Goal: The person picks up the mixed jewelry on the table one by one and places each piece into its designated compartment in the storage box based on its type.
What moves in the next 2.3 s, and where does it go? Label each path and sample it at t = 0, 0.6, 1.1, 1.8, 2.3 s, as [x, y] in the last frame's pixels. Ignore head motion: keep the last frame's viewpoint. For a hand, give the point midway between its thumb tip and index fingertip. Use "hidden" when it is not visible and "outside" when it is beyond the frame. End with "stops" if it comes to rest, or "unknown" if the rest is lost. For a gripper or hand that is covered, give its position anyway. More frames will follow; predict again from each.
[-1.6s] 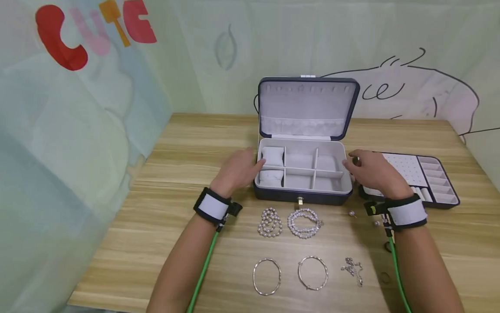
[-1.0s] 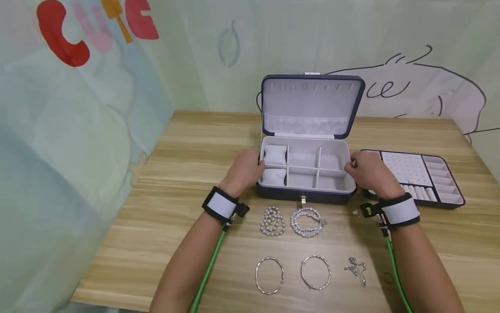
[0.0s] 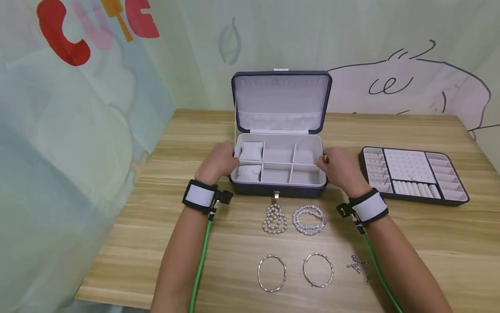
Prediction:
navy jewelry box with lid: [279, 142] [264, 141] stops
left hand: [224, 161] [210, 161] [209, 161] [208, 161] [214, 154]
right hand: [312, 161] [296, 159] [291, 158] [300, 157] [319, 174]

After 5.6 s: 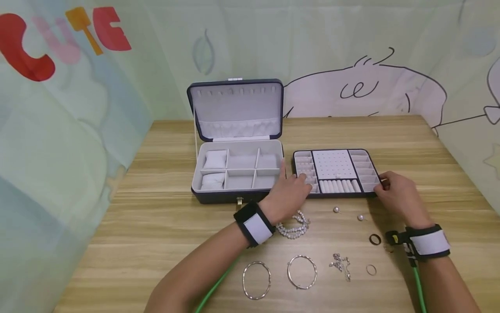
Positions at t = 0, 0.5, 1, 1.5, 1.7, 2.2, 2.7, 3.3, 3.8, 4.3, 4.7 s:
pearl stud earring: [336, 210] [336, 210] [335, 208] [335, 195] [341, 178] [343, 171] stops
pearl stud earring: [360, 217] [360, 217] [360, 217] [360, 217] [360, 217] [360, 217] [360, 217] [360, 217] [360, 217] [359, 215] [355, 196]
right hand: [367, 182] [357, 182] [321, 210] [324, 194] [330, 178] [334, 169] [331, 172] [336, 175] [347, 212] [346, 216] [343, 198]

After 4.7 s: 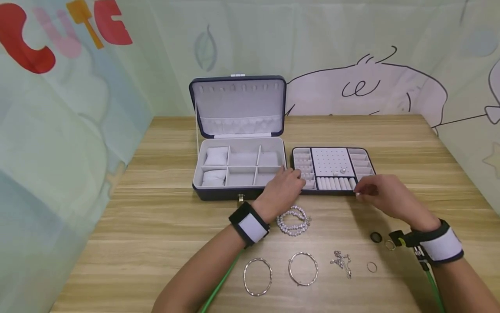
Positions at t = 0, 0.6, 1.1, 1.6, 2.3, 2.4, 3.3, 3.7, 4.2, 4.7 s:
pearl stud earring: [357, 194] [349, 170] stops
black ring: [376, 237] [376, 237] [376, 237] [376, 237] [376, 237] [376, 237] [373, 230] [373, 227] [370, 197] [353, 181]
right hand: [345, 195] [341, 171] [339, 170] [338, 170] [348, 194] [350, 202] [360, 233] [356, 228] [354, 197] [339, 183]

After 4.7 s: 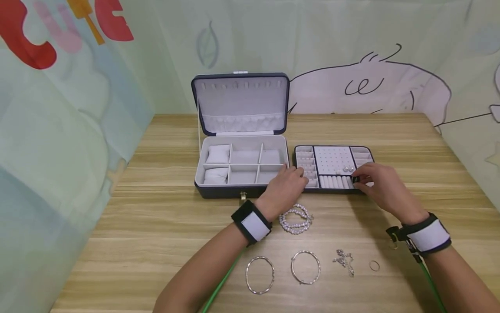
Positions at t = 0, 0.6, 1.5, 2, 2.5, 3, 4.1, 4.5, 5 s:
gold ring: [392, 244] [392, 244] [392, 244] [392, 244] [392, 244] [391, 244] [374, 218] [364, 190] [350, 179]
right hand: [342, 182] [341, 181] [342, 183] [349, 198] [373, 233] [377, 244] [362, 219] [353, 187] [340, 178]

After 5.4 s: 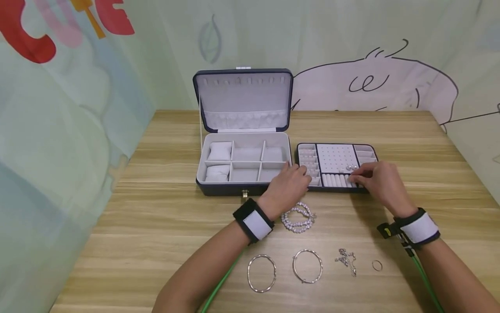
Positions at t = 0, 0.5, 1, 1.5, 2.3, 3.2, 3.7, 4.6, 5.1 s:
thin silver ring: [377, 265] [377, 265] [377, 265] [377, 265] [377, 265] [365, 243] [355, 195] [346, 177] [345, 179]
right hand: [339, 178] [341, 181] [341, 181] [347, 186] [362, 259] [352, 244] [345, 195] [337, 177] [334, 177]

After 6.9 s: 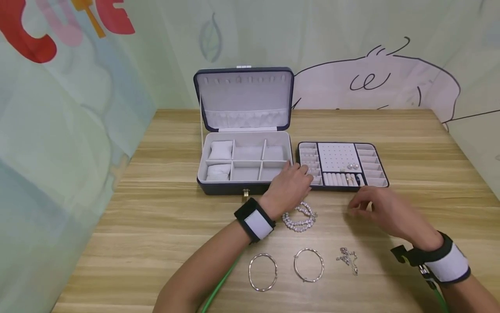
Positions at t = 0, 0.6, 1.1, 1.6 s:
right hand: [339, 210] [361, 176] [369, 164] [369, 166]

